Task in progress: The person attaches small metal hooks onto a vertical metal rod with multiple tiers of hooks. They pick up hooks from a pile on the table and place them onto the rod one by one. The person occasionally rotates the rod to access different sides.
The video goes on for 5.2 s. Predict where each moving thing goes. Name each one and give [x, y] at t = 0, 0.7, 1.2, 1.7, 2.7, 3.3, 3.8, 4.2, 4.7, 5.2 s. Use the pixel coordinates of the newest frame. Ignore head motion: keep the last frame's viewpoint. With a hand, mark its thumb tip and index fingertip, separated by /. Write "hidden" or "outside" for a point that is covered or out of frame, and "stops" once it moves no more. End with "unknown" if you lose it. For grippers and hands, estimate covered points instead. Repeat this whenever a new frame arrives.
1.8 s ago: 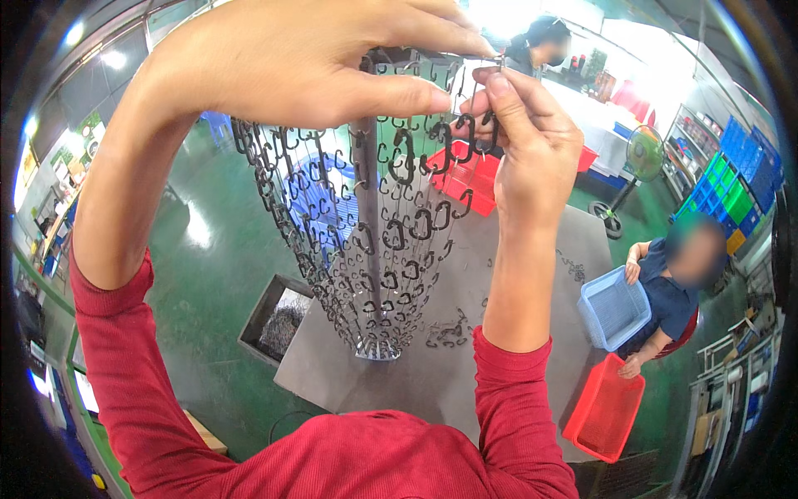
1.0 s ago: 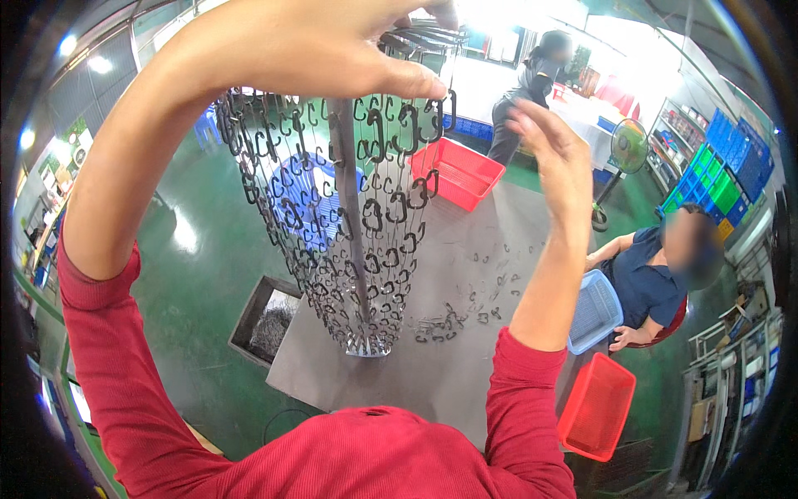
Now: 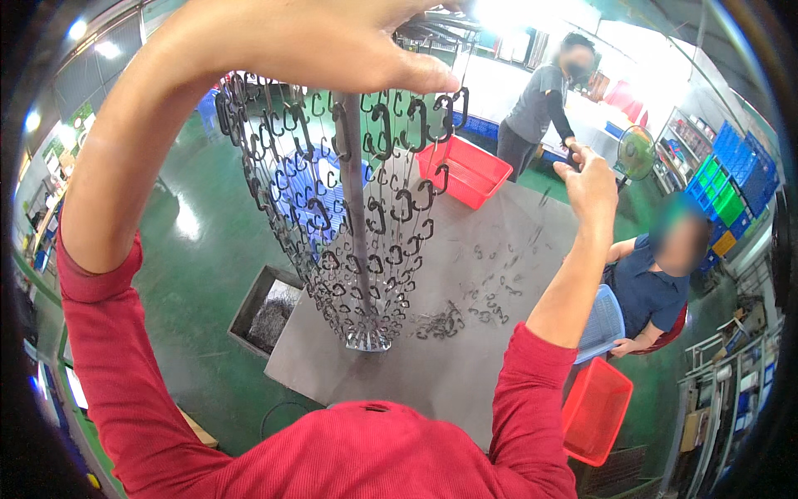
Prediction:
metal rack rod with spoked discs: [355, 202] [361, 201] [351, 199] [361, 203] [312, 227] [366, 195] [359, 201] [331, 233] [316, 225] [314, 239]
left hand: [462, 77]/[469, 10] [498, 77]/[503, 37] [438, 77]/[449, 19] [465, 98]/[498, 38] [404, 107]/[445, 43] [460, 108]/[481, 40] [454, 92]/[475, 37] [434, 121]/[435, 42] [399, 136]/[452, 49] [419, 133]/[417, 50]
right hand: [567, 155]/[571, 142] [514, 74]/[495, 64] [548, 130]/[552, 118] [490, 66]/[473, 58] [486, 73]/[473, 61] [550, 125]/[552, 112] [489, 71]/[471, 65] [552, 140]/[555, 136] [458, 79]/[440, 72] [536, 132]/[545, 122]

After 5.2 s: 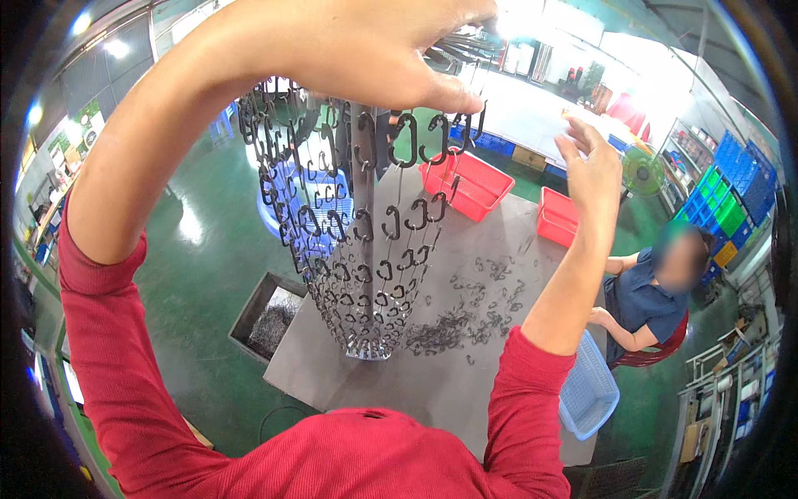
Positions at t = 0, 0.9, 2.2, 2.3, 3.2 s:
metal rack rod with spoked discs: [363, 212] [350, 216] [360, 215] [367, 217] [400, 181]
left hand: [499, 101]/[482, 32] [461, 107]/[460, 41] [459, 106]/[470, 45] [476, 115]/[493, 54] [553, 80]/[525, 8]
right hand: [566, 133]/[573, 125] [571, 135]/[570, 127] [495, 91]/[475, 83] [487, 82]/[464, 77] [586, 143]/[601, 130]

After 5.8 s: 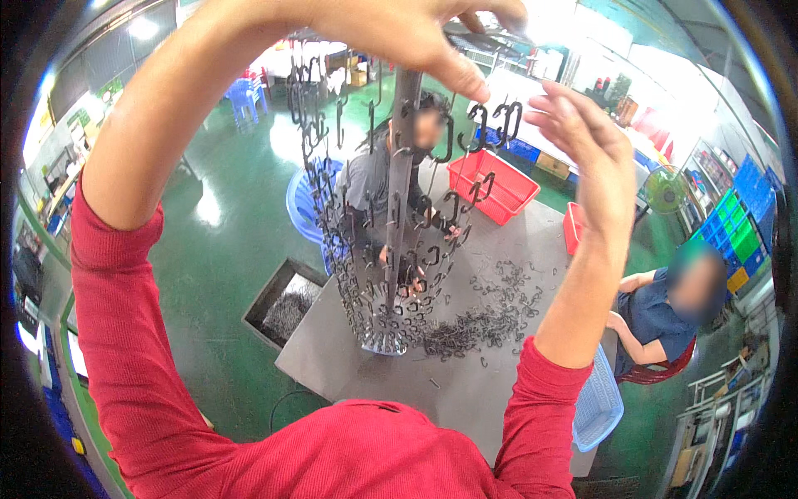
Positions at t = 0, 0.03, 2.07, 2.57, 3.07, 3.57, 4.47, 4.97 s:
metal rack rod with spoked discs: [397, 206] [398, 206] hidden [385, 207] [384, 215] [369, 214] [385, 234] [367, 254]
chain of black hooks: hidden hidden hidden [470, 196] [500, 227] hidden hidden hidden
right hand: [566, 111]/[552, 96] [555, 96]/[536, 82] [595, 152]/[595, 144] [514, 75]/[490, 65] [573, 107]/[556, 98] [561, 118]/[543, 106] [604, 128]/[596, 124] [575, 109]/[570, 92]

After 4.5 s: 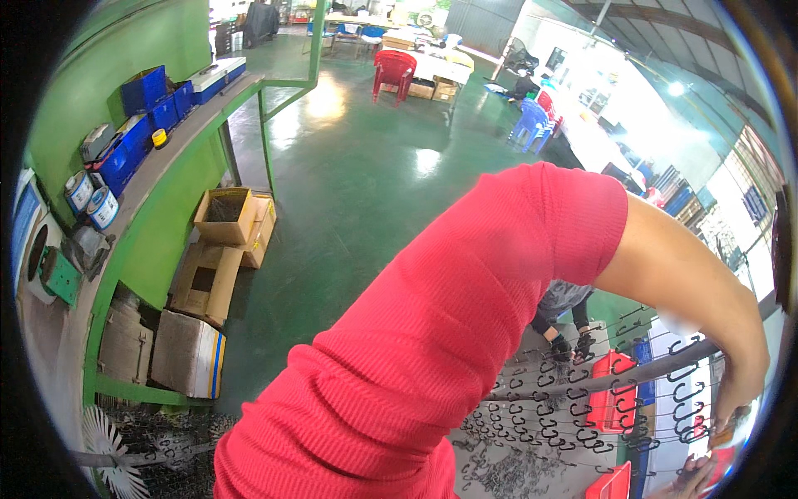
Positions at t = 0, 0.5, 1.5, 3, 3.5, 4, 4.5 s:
metal rack rod with spoked discs: [580, 385] [571, 393] [656, 429] hidden hidden [623, 404] [662, 419]
left hand: [716, 429]/[726, 407] [718, 429]/[732, 404] [713, 444]/[742, 408] unknown

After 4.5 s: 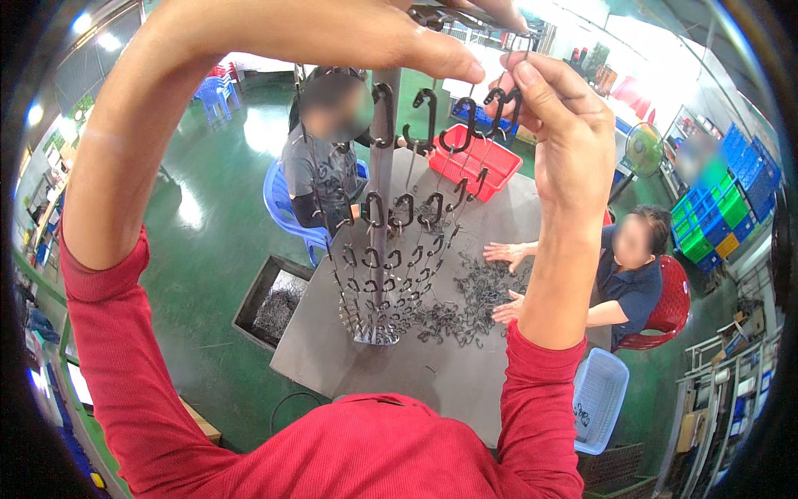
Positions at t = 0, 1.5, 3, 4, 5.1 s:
metal rack rod with spoked discs: [379, 193] [383, 194] [366, 198] [349, 200] [358, 200]
chain of black hooks: hidden hidden [444, 192] [502, 199] hidden
left hand: [487, 92]/[529, 17] [493, 84]/[537, 9] [390, 18]/[507, 9] [388, 22]/[479, 6] [414, 36]/[507, 13]
right hand: [526, 66]/[506, 58] [570, 106]/[573, 93] [552, 82]/[534, 70] [570, 88]/[556, 77] [570, 111]/[575, 98]

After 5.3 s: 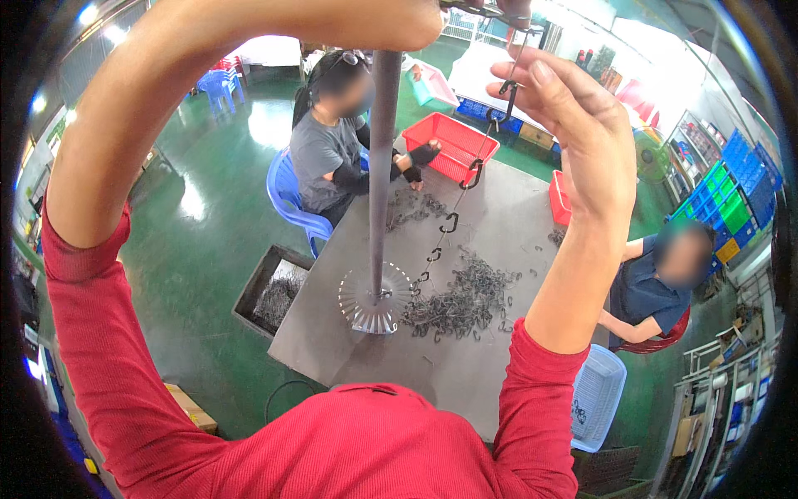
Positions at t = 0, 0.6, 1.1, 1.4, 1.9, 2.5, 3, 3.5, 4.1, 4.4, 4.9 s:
metal rack rod with spoked discs: [379, 181] [355, 225] [346, 242] [230, 240] [94, 215] [90, 273] [81, 315] [80, 329] [85, 335] [77, 332] hidden
right hand: [534, 65]/[509, 52] [553, 100]/[558, 92] [296, 61]/[317, 96] [153, 103]/[173, 124] [87, 181]/[95, 192] [88, 267]/[95, 270] [122, 299]/[122, 291] [150, 292]/[153, 288] [165, 283]/[167, 280] [193, 293]/[198, 289] outside

